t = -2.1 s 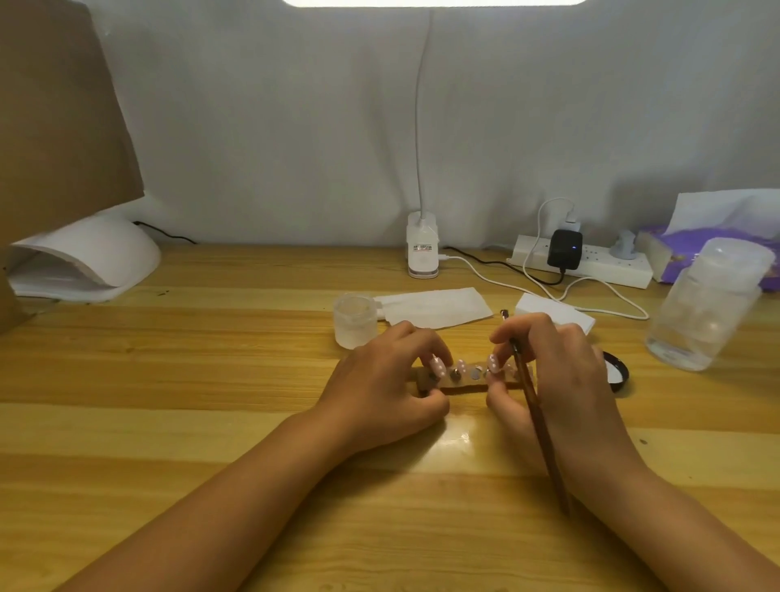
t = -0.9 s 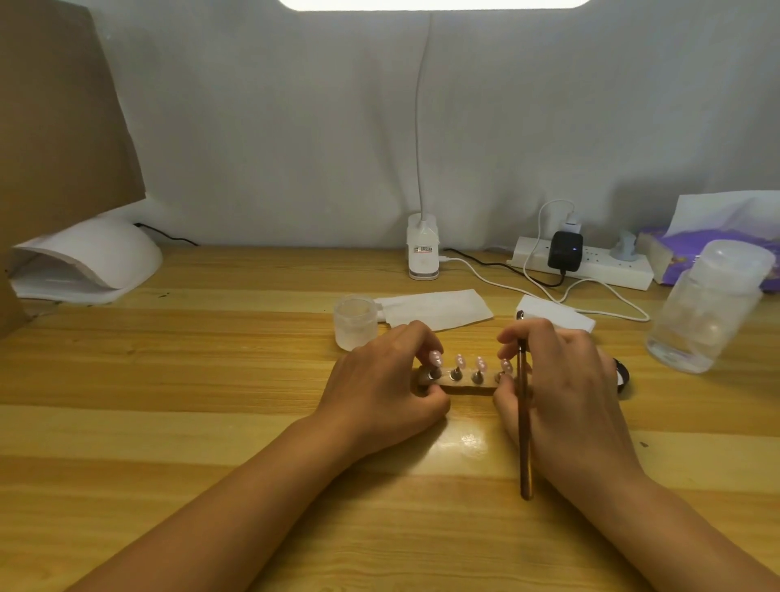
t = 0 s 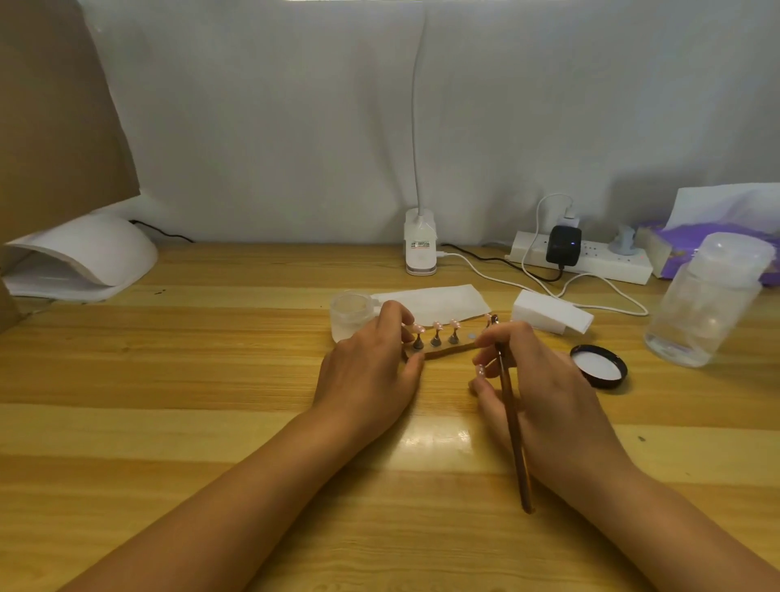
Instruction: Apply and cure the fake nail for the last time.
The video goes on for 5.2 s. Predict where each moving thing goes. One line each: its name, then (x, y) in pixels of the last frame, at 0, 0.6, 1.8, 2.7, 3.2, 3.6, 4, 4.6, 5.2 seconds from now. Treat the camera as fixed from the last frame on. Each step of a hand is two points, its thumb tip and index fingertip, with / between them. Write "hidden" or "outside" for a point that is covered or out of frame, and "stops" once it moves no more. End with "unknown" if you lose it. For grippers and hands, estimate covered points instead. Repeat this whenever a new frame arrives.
rose-gold nail brush: (512, 414) (512, 414) (547, 371) (527, 363) (518, 371) (569, 371) (558, 393) (595, 364) (621, 359)
small translucent gel jar: (352, 316) (367, 314) (448, 372) (446, 370) (444, 371) (439, 360) (432, 351) (330, 314) (328, 321)
left hand: (425, 346)/(414, 317) (389, 310)/(369, 275) (477, 397)/(446, 309) (477, 399)/(447, 311) (480, 396)/(445, 312) (485, 379)/(432, 304) (475, 373)/(422, 300) (353, 315)/(309, 282) (480, 395)/(471, 374)
right hand: (468, 387)/(473, 342) (465, 391)/(472, 345) (473, 371)/(477, 357) (459, 370)/(469, 359) (454, 378)/(455, 367) (489, 360)/(482, 339) (485, 368)/(463, 349) (506, 334)/(506, 342) (527, 336)/(527, 350)

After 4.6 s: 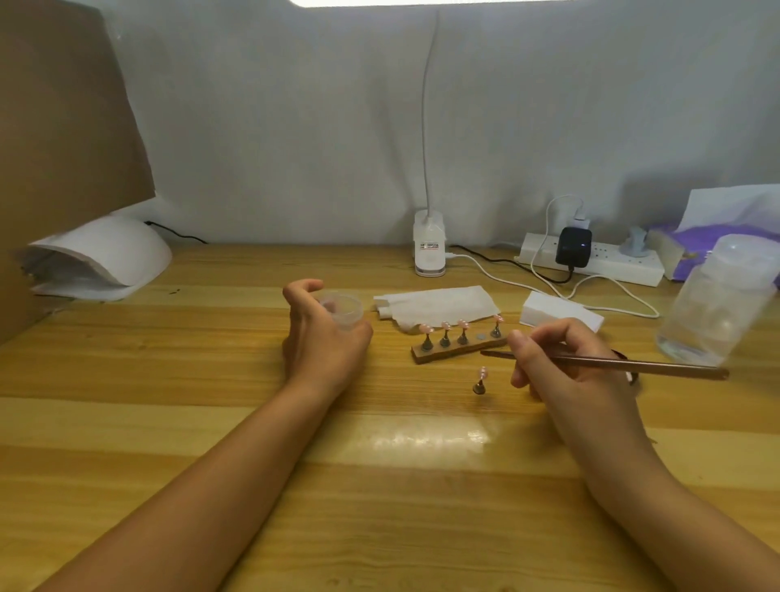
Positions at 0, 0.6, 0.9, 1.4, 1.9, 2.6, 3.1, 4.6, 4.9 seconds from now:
rose-gold nail brush: (606, 364) (632, 359) (617, 362) (593, 373) (592, 378) (590, 366) (590, 365) (589, 387) (600, 381)
left hand: (363, 315)/(320, 282) (490, 394)/(481, 373) (491, 380)/(487, 374) (477, 380)/(471, 377) (476, 380)/(470, 375) (477, 384)/(469, 376) (478, 383)/(469, 378) (475, 382)/(477, 376) (478, 383)/(477, 377)
right hand: (516, 333)/(515, 342) (537, 336)/(537, 349) (527, 335)/(529, 352) (502, 345)/(508, 361) (497, 364)/(509, 373) (507, 335)/(518, 363) (508, 350)/(523, 366) (488, 363)/(506, 371) (503, 352)/(513, 363)

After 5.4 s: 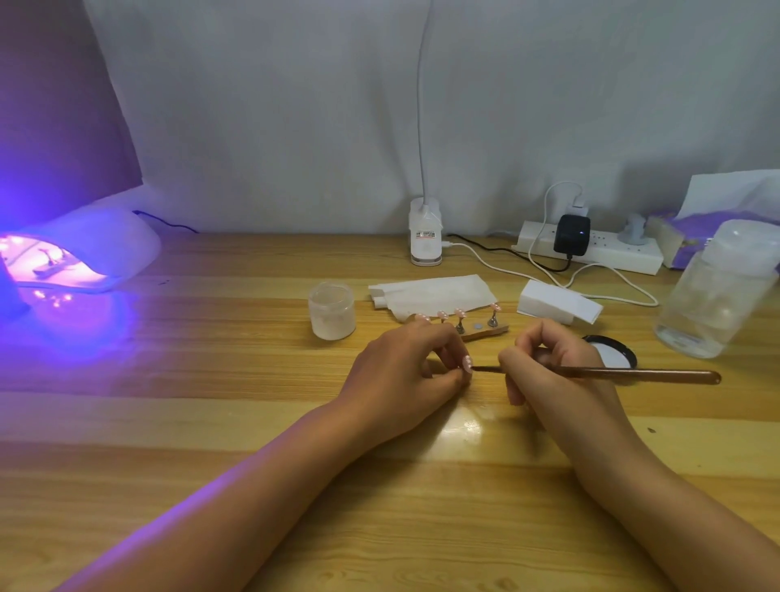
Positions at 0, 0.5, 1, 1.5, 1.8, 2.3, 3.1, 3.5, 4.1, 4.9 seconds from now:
rose-gold nail brush: (596, 372) (583, 383) (594, 362) (589, 364) (616, 365) (577, 363) (543, 370) (544, 376) (558, 371) (557, 364)
wooden nail holder strip with tips: (473, 333) (473, 333) (473, 333) (473, 333) (473, 333) (473, 333) (473, 333) (473, 333) (458, 333) (467, 361)
pink fake nail on metal peg: (459, 321) (459, 321) (459, 321) (459, 321) (459, 321) (459, 321) (459, 321) (459, 321) (458, 321) (472, 350)
pink fake nail on metal peg: (467, 364) (468, 362) (467, 364) (469, 368) (469, 365) (471, 339) (484, 345) (479, 336) (503, 330) (512, 335)
left hand: (471, 372)/(472, 368) (472, 373)/(466, 369) (473, 373)/(462, 368) (474, 374)/(465, 371) (476, 373)/(466, 369) (476, 353)/(477, 346) (467, 352)/(489, 324) (470, 349)/(483, 322) (447, 328)/(431, 303) (436, 372)/(436, 331)
right hand: (495, 352)/(506, 362) (480, 351)/(495, 356) (498, 333)/(514, 349) (495, 346)/(509, 356) (513, 332)/(529, 347) (523, 312)/(514, 313) (473, 359)/(499, 324) (473, 357)/(503, 318) (488, 345)/(522, 312) (502, 354)/(526, 304)

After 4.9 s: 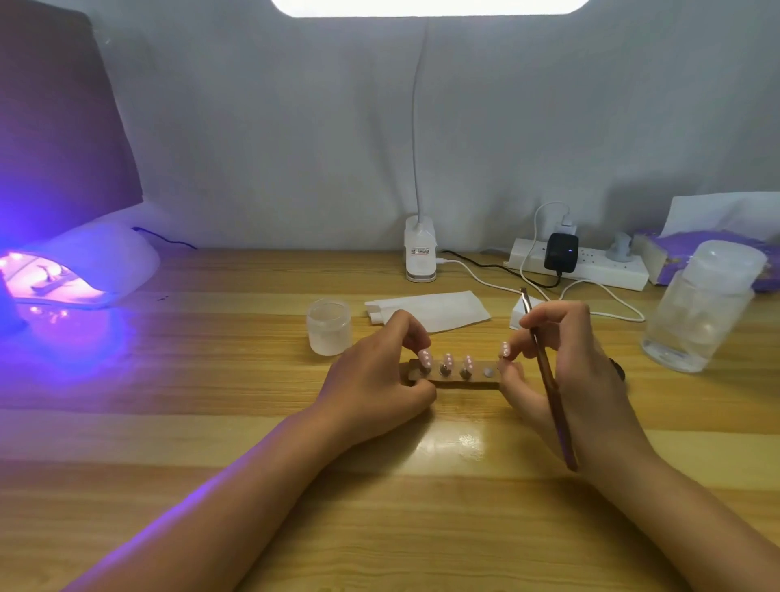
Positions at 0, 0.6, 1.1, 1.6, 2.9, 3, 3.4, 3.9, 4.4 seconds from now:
rose-gold nail brush: (548, 380) (530, 393) (532, 382) (534, 383) (522, 383) (518, 388) (507, 404) (527, 371) (596, 374)
wooden nail holder strip with tips: (462, 377) (469, 384) (467, 381) (466, 375) (453, 361) (453, 356) (447, 351) (463, 350) (463, 350)
small translucent gel jar: (328, 327) (328, 327) (328, 327) (328, 327) (328, 327) (328, 327) (328, 327) (329, 322) (429, 364)
pink fake nail on metal peg: (467, 366) (474, 373) (470, 371) (468, 363) (456, 349) (455, 345) (448, 339) stops
pink fake nail on metal peg: (505, 352) (494, 371) (494, 371) (489, 363) (474, 346) (473, 343) (467, 336) stops
pink fake nail on metal peg: hidden hidden (516, 377) (512, 362) (512, 362) (504, 365) (488, 381) stops
left hand: (432, 387)/(432, 348) (439, 393)/(441, 351) (436, 391)/(431, 339) (436, 379)/(426, 334) (421, 362)/(413, 331) (418, 353)/(412, 324) (424, 345)/(411, 300) (363, 322)/(297, 282) (462, 378)/(428, 298)
right hand: (496, 370)/(518, 322) (491, 383)/(502, 342) (491, 383)/(512, 339) (498, 378)/(517, 335) (502, 378)/(514, 343) (492, 380)/(507, 345) (474, 394)/(488, 364) (490, 365)/(503, 333) (543, 332)/(518, 303)

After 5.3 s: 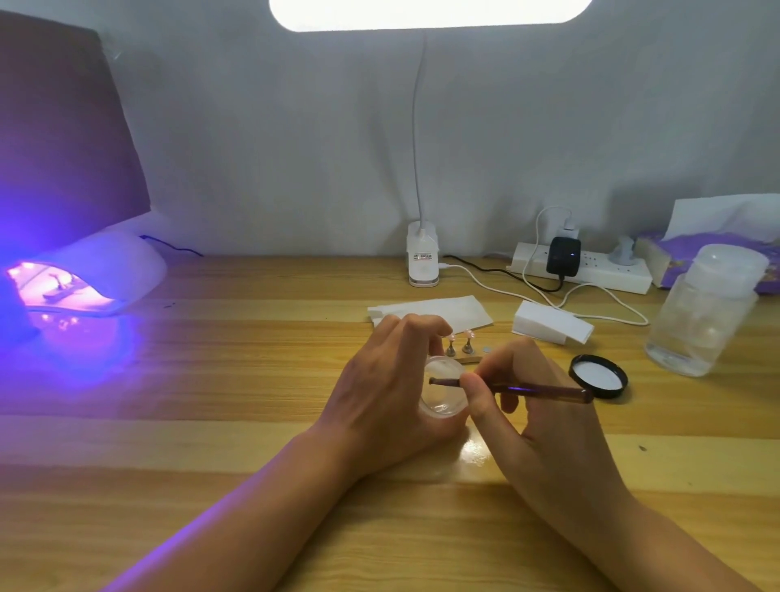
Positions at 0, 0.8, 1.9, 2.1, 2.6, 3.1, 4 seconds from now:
rose-gold nail brush: (511, 388) (508, 393) (594, 366) (609, 359) (571, 377) (563, 384) (588, 389)
small translucent gel jar: (442, 386) (444, 382) (322, 331) (327, 327) (326, 336) stops
pink fake nail on metal peg: (486, 391) (486, 391) (486, 391) (486, 391) (486, 391) (486, 391) (459, 376)
left hand: (470, 413)/(447, 328) (477, 405)/(447, 325) (348, 326)/(301, 307) (356, 333)/(313, 303) (474, 402)/(465, 379) (482, 402)/(483, 388) (460, 384)/(463, 381)
right hand: (460, 384)/(469, 382) (464, 385)/(469, 386) (524, 331)/(522, 332) (554, 321)/(555, 321) (517, 338)/(534, 331) (509, 340)/(527, 334) (501, 343)/(501, 346)

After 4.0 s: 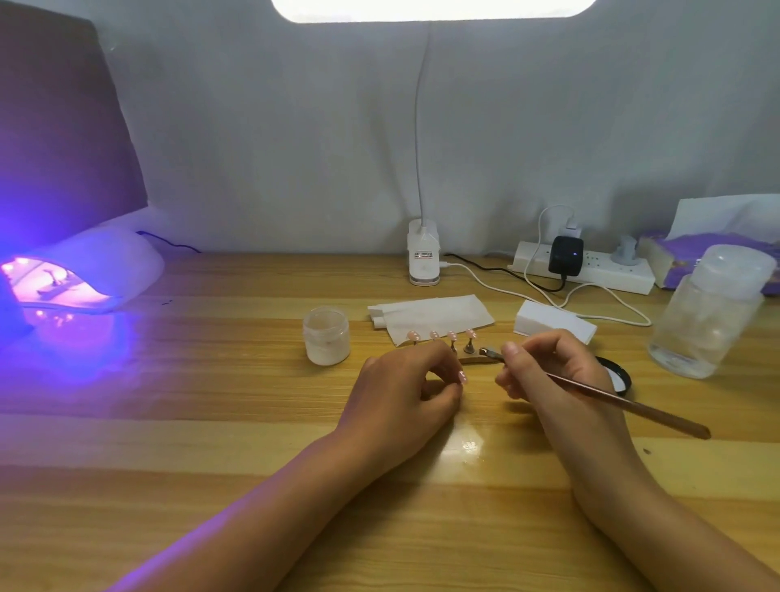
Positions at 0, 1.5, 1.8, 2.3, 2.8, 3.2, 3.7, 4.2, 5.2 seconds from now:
rose-gold nail brush: (594, 392) (588, 385) (571, 392) (572, 394) (577, 392) (576, 396) (553, 412) (529, 415) (536, 420)
pink fake nail on metal peg: (462, 377) (463, 381) (461, 381) (463, 380) (463, 381) (461, 381) (469, 370) (473, 376) (483, 380)
left hand: (462, 385)/(466, 381) (463, 389)/(466, 383) (464, 390)/(466, 383) (463, 389)/(467, 381) (460, 389)/(468, 383) (460, 391)/(466, 383) (472, 382)/(474, 376) (469, 388)/(491, 354) (463, 374)/(453, 330)
right hand: (505, 344)/(504, 347) (497, 354)/(506, 371) (482, 366)/(496, 381) (484, 370)/(499, 381) (488, 375)/(502, 384) (488, 373)/(501, 384) (490, 369)/(503, 348) (471, 385)/(487, 349) (473, 388)/(496, 349)

